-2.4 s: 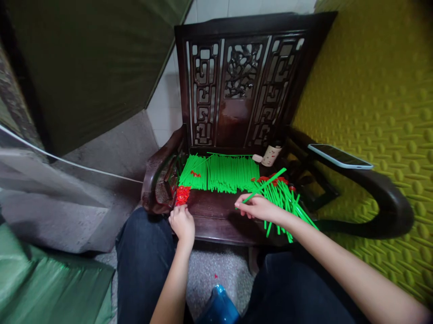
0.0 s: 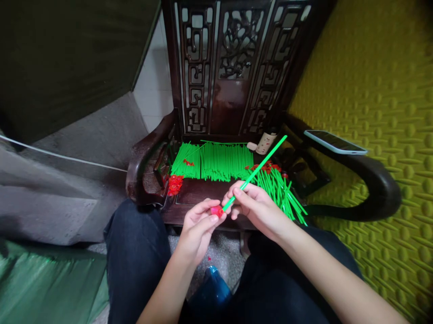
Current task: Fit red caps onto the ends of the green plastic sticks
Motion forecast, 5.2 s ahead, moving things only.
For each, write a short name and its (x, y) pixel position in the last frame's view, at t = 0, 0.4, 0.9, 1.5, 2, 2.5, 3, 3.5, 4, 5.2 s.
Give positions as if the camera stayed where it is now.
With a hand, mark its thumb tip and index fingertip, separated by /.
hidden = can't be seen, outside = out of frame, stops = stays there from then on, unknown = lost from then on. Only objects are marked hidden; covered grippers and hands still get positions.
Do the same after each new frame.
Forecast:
green plastic stick: (255, 173) (259, 175) (258, 171) (256, 165) (269, 160) (285, 162) (294, 217) (303, 209) (308, 206) (303, 211)
small red cap: (217, 212) (219, 209) (223, 213) (226, 216) (224, 216) (224, 217) (210, 205) (213, 210) (215, 212) (211, 212)
left hand: (219, 215)/(214, 202) (218, 212)/(218, 201) (223, 215)/(223, 204) (227, 217)/(230, 209) (225, 219)/(228, 210) (225, 219)/(226, 211) (211, 207)/(209, 199) (213, 210)/(211, 202) (214, 213)/(213, 204) (210, 215)/(210, 205)
right hand: (233, 190)/(230, 198) (234, 196)/(236, 197) (231, 199)/(237, 202) (230, 199)/(235, 201) (230, 200)/(235, 201) (230, 201)/(235, 204) (223, 215)/(233, 216) (225, 214)/(235, 216) (224, 214)/(236, 217) (216, 210)/(228, 215)

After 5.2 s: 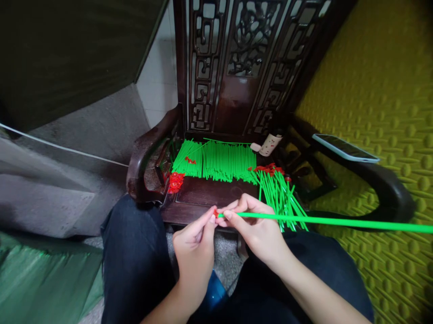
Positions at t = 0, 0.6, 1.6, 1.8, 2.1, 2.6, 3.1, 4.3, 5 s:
green plastic stick: (321, 221) (306, 254) (295, 210) (313, 214) (314, 214) (309, 264) (298, 262) (316, 267) (325, 265)
small red cap: (216, 213) (213, 212) (215, 209) (215, 212) (217, 215) (214, 209) (216, 216) (220, 219) (223, 222)
left hand: (214, 216)/(215, 206) (209, 222)/(214, 209) (218, 215)/(219, 215) (217, 218)/(222, 219) (218, 222)/(225, 221) (219, 218)/(219, 208) (215, 221)/(225, 218) (220, 226)/(224, 221) (223, 229)/(229, 232)
right hand: (223, 213)/(235, 219) (223, 214)/(229, 225) (230, 209)/(240, 215) (230, 211)/(240, 219) (230, 210)/(239, 218) (228, 223)/(232, 226) (230, 229)/(235, 237) (236, 231)/(245, 240) (236, 232)/(249, 245)

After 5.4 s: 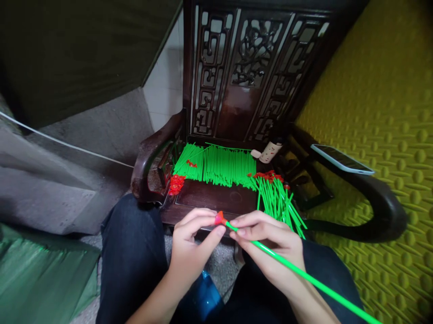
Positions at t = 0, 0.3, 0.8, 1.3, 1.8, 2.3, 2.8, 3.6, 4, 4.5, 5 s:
green plastic stick: (301, 273) (303, 273) (302, 272) (318, 265) (297, 274) (249, 282) (242, 280) (256, 243) (292, 208) (293, 210) hidden
small red cap: (220, 219) (219, 221) (218, 217) (218, 216) (215, 218) (214, 214) (212, 213) (210, 194) (277, 169) hidden hidden
left hand: (220, 227)/(223, 222) (217, 226)/(225, 226) (215, 224)/(226, 223) (218, 224)/(220, 218) (213, 223)/(217, 220) (212, 219)/(216, 210) (211, 216)/(211, 211) (202, 202)/(199, 191) (215, 210)/(214, 199) (201, 203)/(230, 199) (188, 197)/(206, 192)
right hand: (234, 234)/(237, 239) (232, 237)/(235, 244) (229, 228)/(231, 239) (233, 229)/(241, 234) (231, 235)/(237, 246) (226, 250)/(218, 250) (222, 247)/(211, 238) (231, 220)/(231, 220) (280, 181)/(282, 178) (280, 185)/(284, 181) (229, 198)/(225, 188)

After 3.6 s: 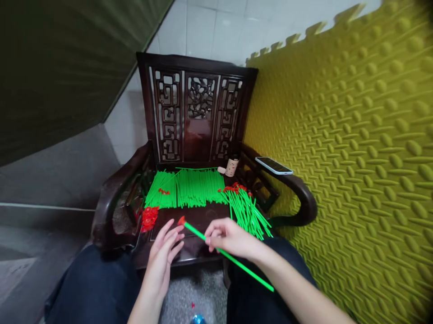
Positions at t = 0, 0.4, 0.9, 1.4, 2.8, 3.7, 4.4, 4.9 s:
green plastic stick: (229, 257) (256, 213) (257, 215) hidden hidden hidden hidden hidden
small red cap: (182, 221) (237, 183) hidden hidden hidden hidden hidden hidden
green plastic stick: hidden hidden hidden hidden hidden (189, 207) (199, 192) (196, 197)
left hand: (176, 231)/(172, 220) (189, 235)/(188, 224) (174, 232)/(200, 220) (162, 229)/(180, 219) (152, 233)/(152, 228) (168, 229)/(165, 226) (179, 234)/(175, 229) (179, 236)/(174, 232)
right hand: (205, 241)/(205, 241) (242, 192)/(243, 190) (243, 196)/(245, 191) (204, 218)/(200, 210) (200, 188)/(196, 185) (182, 209)/(182, 207) (187, 202)/(191, 204) (184, 207)/(187, 209)

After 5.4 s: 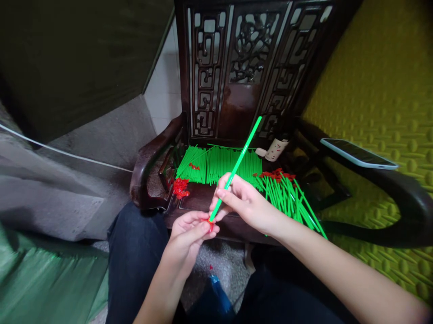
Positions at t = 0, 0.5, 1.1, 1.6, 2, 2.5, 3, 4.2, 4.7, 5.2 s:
green plastic stick: (235, 169) (232, 167) (239, 163) (251, 162) (264, 160) (248, 174) (270, 195) (192, 199) (261, 181) (263, 193)
small red cap: (209, 224) (217, 230) (214, 227) (210, 226) (209, 225) (216, 226) (218, 239) hidden (214, 231) (209, 231)
left hand: (211, 222)/(207, 215) (217, 229)/(214, 221) (219, 230)/(213, 221) (216, 228)/(210, 219) (216, 228)/(209, 219) (218, 229)/(217, 218) (223, 238)/(215, 234) (215, 231)/(213, 227) (214, 230)/(216, 224) (212, 229)/(212, 224)
right hand: (214, 191)/(222, 192) (213, 197)/(221, 198) (215, 194)/(223, 197) (218, 191)/(225, 196) (218, 203)/(224, 205) (226, 189)/(232, 194) (240, 206)/(246, 214) (210, 234)/(210, 232) (227, 206)/(230, 208) (227, 218)/(232, 212)

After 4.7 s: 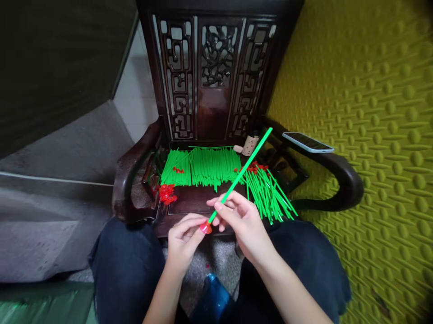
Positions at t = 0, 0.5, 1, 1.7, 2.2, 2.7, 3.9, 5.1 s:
green plastic stick: (240, 176) (243, 186) (243, 194) (255, 193) (278, 216) (290, 233) (279, 269) (279, 254)
small red cap: (206, 229) (202, 230) (203, 236) (206, 236) (203, 230) (203, 242) (205, 251) (195, 236)
left hand: (206, 228)/(207, 222) (204, 227)/(204, 222) (205, 235)/(201, 230) (208, 234)/(204, 232) (204, 229)/(202, 221) (205, 245)/(201, 237) (204, 251)/(204, 242) (195, 236)/(199, 234)
right hand: (215, 203)/(218, 204) (216, 213)/(220, 208) (212, 223)/(221, 217) (214, 225)/(225, 220) (218, 229)/(227, 225) (216, 244)/(232, 245) (223, 254)/(235, 266) (214, 248)/(212, 245)

